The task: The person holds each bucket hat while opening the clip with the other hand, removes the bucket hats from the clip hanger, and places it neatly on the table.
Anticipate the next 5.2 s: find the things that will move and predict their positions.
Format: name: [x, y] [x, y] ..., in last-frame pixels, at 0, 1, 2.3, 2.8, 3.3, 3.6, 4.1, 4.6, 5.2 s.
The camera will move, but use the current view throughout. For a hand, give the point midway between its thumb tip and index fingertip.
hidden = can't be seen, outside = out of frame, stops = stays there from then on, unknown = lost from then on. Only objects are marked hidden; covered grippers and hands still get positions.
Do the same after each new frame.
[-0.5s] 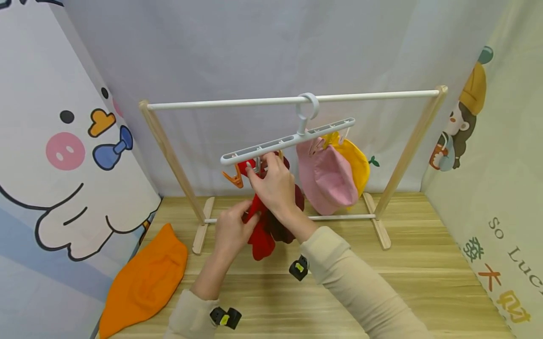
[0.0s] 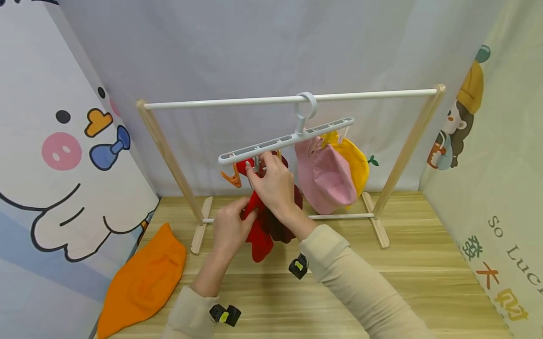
red bucket hat: [256, 219] [257, 219] [256, 220] [253, 223] [248, 225] [245, 226] [238, 228] [228, 233] [217, 240]
left hand: [252, 205] [252, 203] [251, 201] [247, 203] [241, 205] [239, 206] [233, 208] [224, 213] [213, 219]

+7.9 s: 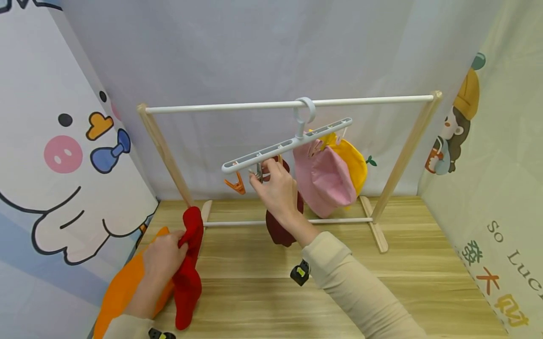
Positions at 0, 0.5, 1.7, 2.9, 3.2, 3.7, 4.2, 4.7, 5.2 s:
red bucket hat: [188, 268] [201, 274] [212, 271] [217, 271] stops
left hand: [188, 234] [205, 236] [226, 245] [236, 253] [237, 259] stops

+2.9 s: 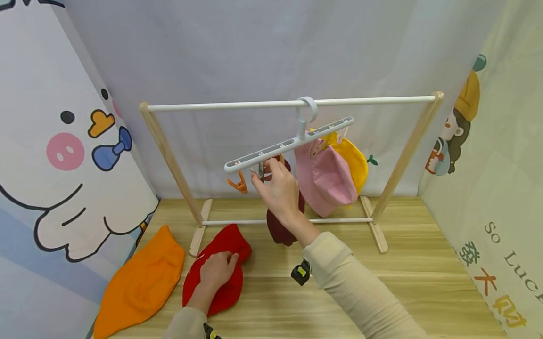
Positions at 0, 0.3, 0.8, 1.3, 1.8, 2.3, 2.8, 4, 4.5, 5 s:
left hand: [236, 252] [238, 258] [237, 260] [239, 261] [239, 261] [238, 261] [240, 252] [246, 236] [250, 230] [253, 226]

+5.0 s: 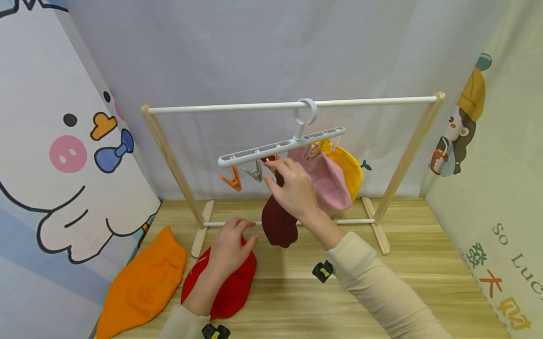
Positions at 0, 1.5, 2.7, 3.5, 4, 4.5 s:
left hand: [254, 227] [262, 214] [277, 207] [281, 202] stops
right hand: [263, 169] [276, 170] [283, 169] [282, 170] stops

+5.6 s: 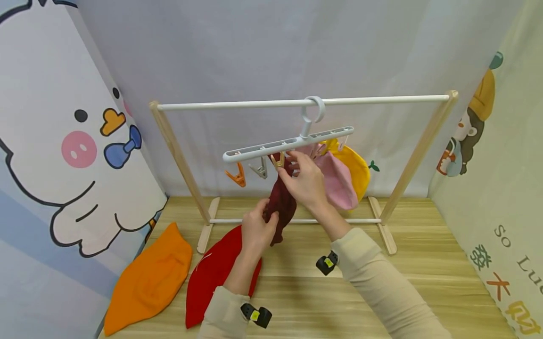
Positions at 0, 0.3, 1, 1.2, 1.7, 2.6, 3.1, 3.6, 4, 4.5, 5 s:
maroon bucket hat: [281, 202] [278, 203] [277, 205] [277, 206] [278, 207] [275, 206] [276, 206] [278, 206] [279, 207] [278, 209] [277, 215]
left hand: [272, 204] [271, 207] [270, 211] [272, 213] [272, 217] [272, 215] [271, 214] stops
right hand: [280, 161] [277, 161] [270, 161] stops

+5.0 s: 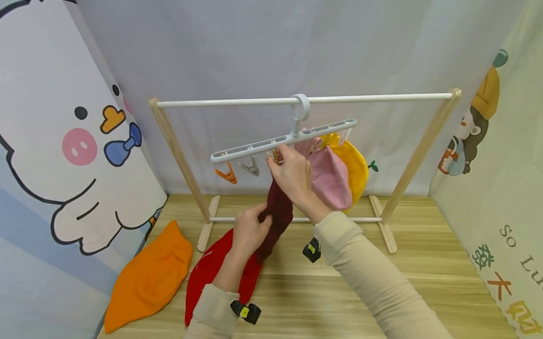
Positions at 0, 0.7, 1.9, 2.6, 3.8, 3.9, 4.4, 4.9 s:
maroon bucket hat: [277, 214] [278, 225] [289, 242] [288, 258] [283, 277] [282, 277] [280, 275] [278, 274]
left hand: [268, 210] [268, 215] [280, 223] [277, 228] [264, 238] [264, 238] [259, 236] [257, 235]

